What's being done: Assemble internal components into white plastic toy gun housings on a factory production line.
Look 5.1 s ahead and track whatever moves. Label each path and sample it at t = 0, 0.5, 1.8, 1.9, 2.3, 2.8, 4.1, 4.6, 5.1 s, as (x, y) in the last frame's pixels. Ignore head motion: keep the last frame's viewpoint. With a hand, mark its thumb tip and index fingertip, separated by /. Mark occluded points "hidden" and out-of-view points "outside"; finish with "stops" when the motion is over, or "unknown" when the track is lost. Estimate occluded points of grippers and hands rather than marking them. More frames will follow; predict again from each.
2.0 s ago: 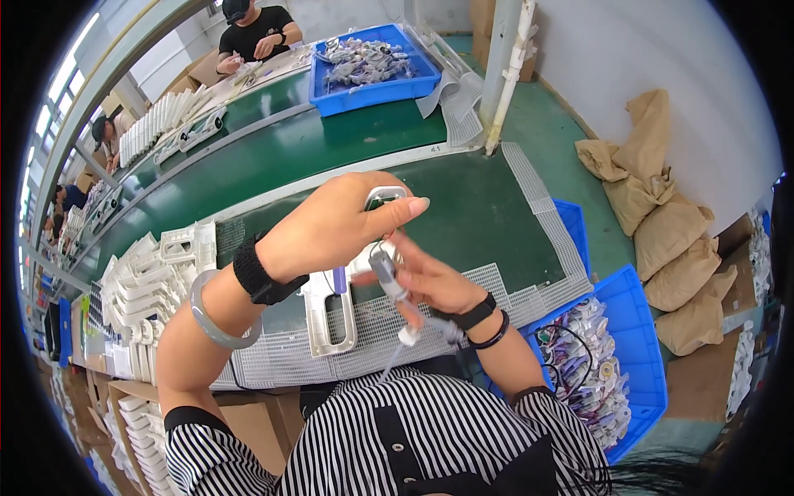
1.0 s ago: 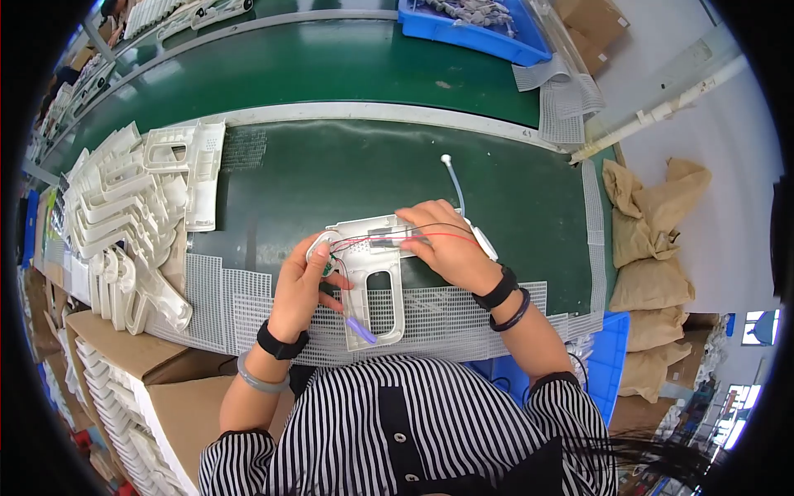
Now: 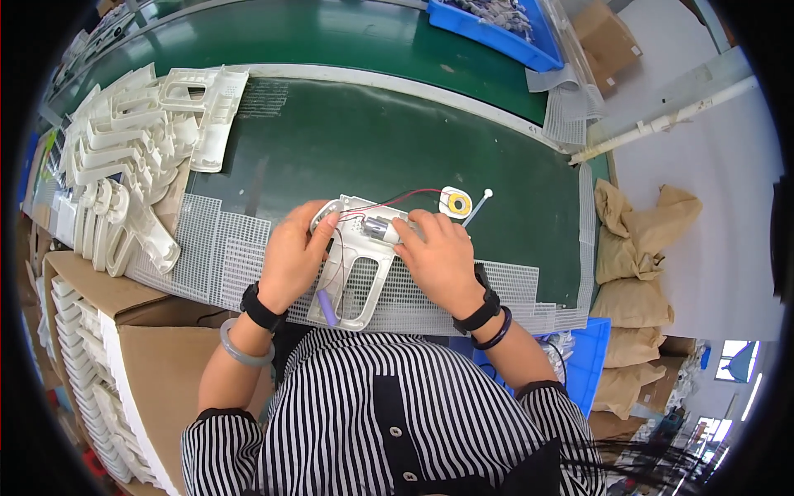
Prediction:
white plastic toy gun housing half: (367, 247) (367, 246) (366, 248) (365, 248) (365, 249) (367, 248) (359, 260) (353, 265) (350, 268)
wired motor assembly with battery, end caps and tube: (380, 229) (379, 230) (378, 232) (377, 230) (376, 232) (380, 231) (363, 227) stops
left hand: (335, 218)/(336, 215) (330, 213)/(311, 209) (334, 223)/(322, 202) (333, 221)/(321, 201) (336, 224)/(324, 204) (336, 223)/(318, 201) (348, 311)/(340, 263) (333, 225)/(327, 201) (324, 224)/(317, 226)
right hand: (397, 251)/(398, 222) (397, 255)/(399, 226) (401, 254)/(400, 227) (399, 253)/(399, 226) (399, 255)/(399, 226) (403, 256)/(402, 225) (365, 246)/(364, 243) (361, 251)/(363, 249) (358, 252)/(360, 250)

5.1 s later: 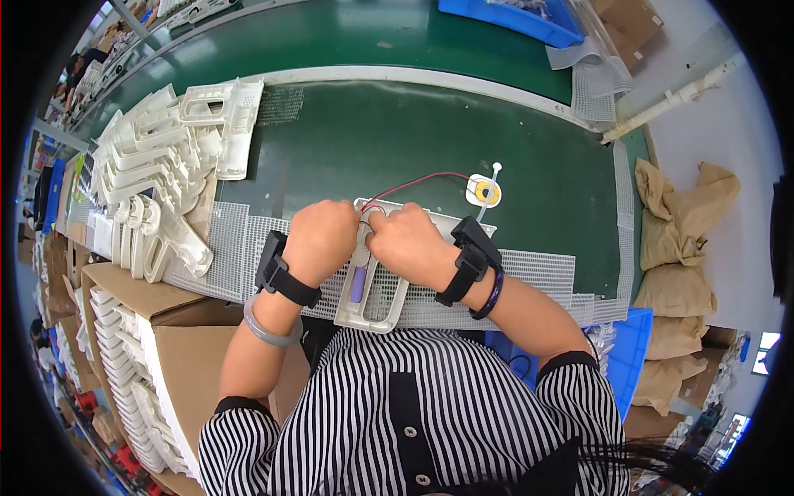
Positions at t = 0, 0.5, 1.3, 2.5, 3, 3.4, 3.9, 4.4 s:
white plastic toy gun housing half: (378, 263) (394, 247) (407, 240) (391, 281) (391, 281) (391, 281) (391, 281) (392, 229)
wired motor assembly with battery, end caps and tube: (387, 219) (405, 230) (421, 225) (410, 234) (429, 279) (439, 277) (461, 255) (402, 225)
left hand: (349, 221)/(343, 223) (327, 234)/(337, 207) (455, 189)/(452, 176) (420, 319)/(446, 312) (454, 267)/(477, 260) (461, 249)/(482, 242) (473, 244)/(488, 229) (472, 248)/(479, 236)
right hand: (385, 246)/(387, 245) (473, 230)/(467, 212) (459, 258)/(481, 237) (426, 326)/(415, 281) (433, 330)/(440, 286) (443, 324)/(455, 282) (486, 278)/(500, 232) (487, 269)/(500, 221)

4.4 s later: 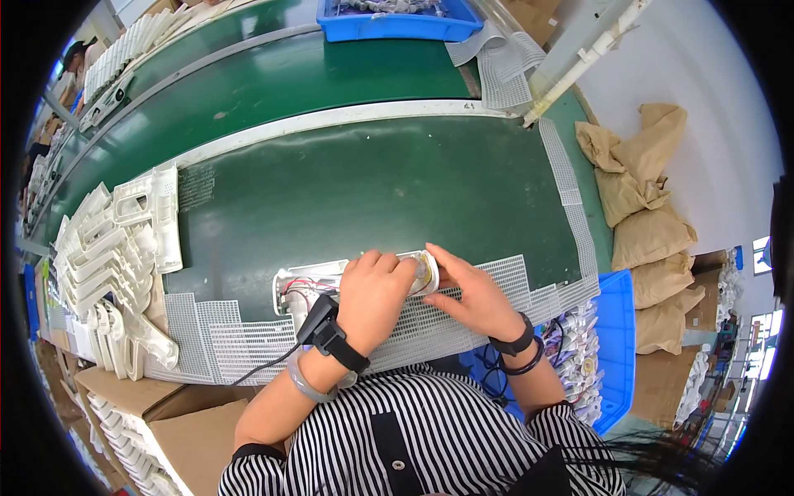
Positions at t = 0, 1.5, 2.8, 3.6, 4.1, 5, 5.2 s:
white plastic toy gun housing half: (325, 284) (316, 288) (334, 300) (335, 304) stops
left hand: (407, 282)/(410, 268) (390, 284)/(394, 266) (310, 313)/(308, 285) (333, 340)/(319, 301) stops
right hand: (427, 299)/(427, 246) (422, 293)/(427, 247) (404, 305)/(408, 291) (405, 297)/(411, 290) (412, 293)/(400, 286) (417, 300)/(411, 290) (412, 297)/(407, 288)

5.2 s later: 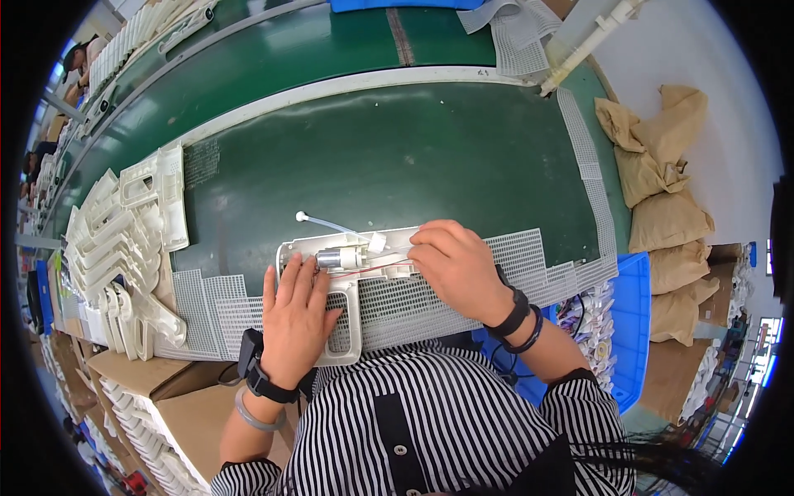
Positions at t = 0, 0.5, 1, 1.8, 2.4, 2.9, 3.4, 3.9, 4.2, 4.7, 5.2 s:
white plastic toy gun housing half: (340, 279) (342, 276) (338, 284) (331, 272) (326, 262) (340, 271) (289, 152) (269, 18) outside outside (243, 1)
wired motor assembly with battery, end caps and tube: (336, 258) (338, 256) (355, 264) (334, 258) (328, 262) (345, 250) (300, 133) (276, 16) outside outside outside
right hand: (422, 269)/(417, 260) (416, 282)/(412, 265) (416, 275)/(418, 265) (419, 271)/(420, 261) (435, 282)/(429, 256) (347, 234)/(360, 229) (322, 112)/(335, 119) (296, 7)/(294, 12) outside outside (176, 188)/(170, 185)

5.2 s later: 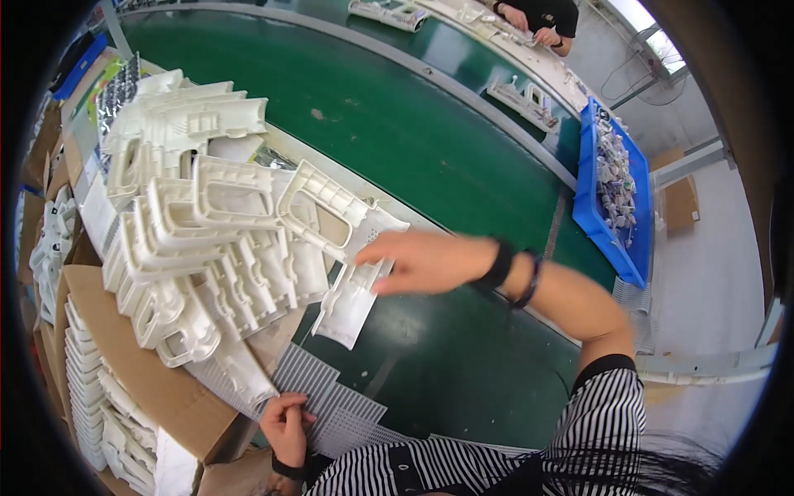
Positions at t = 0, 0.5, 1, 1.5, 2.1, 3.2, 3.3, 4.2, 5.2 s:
white plastic toy gun housing half: (355, 246) (466, 346) (477, 401) (479, 398) (490, 422) (469, 392) (489, 423) (511, 466) (511, 466)
wired motor assembly with battery, end caps and tube: hidden hidden hidden hidden outside outside outside (549, 441) (567, 452)
left hand: (291, 402)/(301, 401) (316, 418)/(322, 410) (424, 450)/(451, 438) (421, 449)/(432, 442) (456, 464)/(462, 448) (418, 430)/(433, 414) (441, 460)/(453, 458) (547, 442)/(542, 431) (592, 455)/(593, 443)
right hand: (382, 291)/(362, 261) (487, 396)/(492, 375) outside outside outside outside outside (533, 456)/(557, 433) (569, 445)/(568, 435)

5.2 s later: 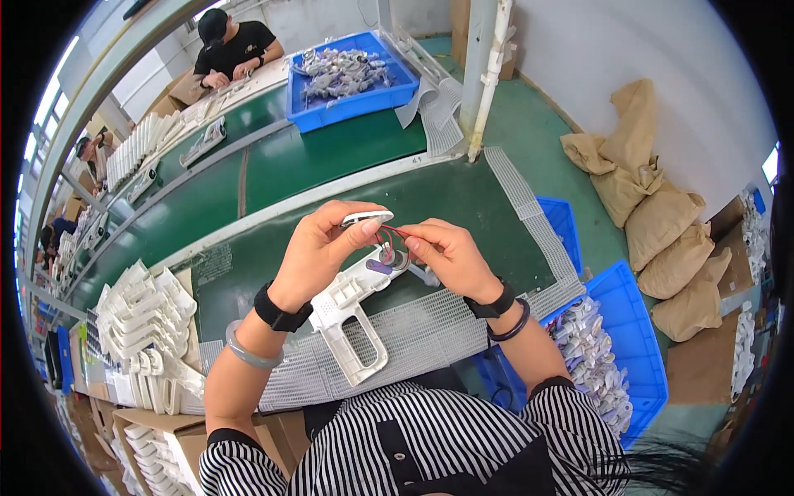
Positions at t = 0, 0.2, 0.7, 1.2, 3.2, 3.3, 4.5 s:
wired motor assembly with battery, end caps and tube: (388, 252) (389, 251) (378, 268) (399, 268) (406, 306) (412, 304) (353, 307)
left hand: (374, 224)/(384, 214) (378, 221)/(385, 202) (367, 198)/(387, 193) (411, 231)/(417, 211) (362, 278)/(371, 265) (363, 279)/(372, 266) (299, 327)/(302, 316)
right hand: (407, 245)/(397, 239) (419, 222)/(411, 207) (384, 274)/(389, 255) (410, 264)/(411, 262) (418, 312)/(401, 303) (422, 316)/(403, 302) (365, 319)/(355, 302)

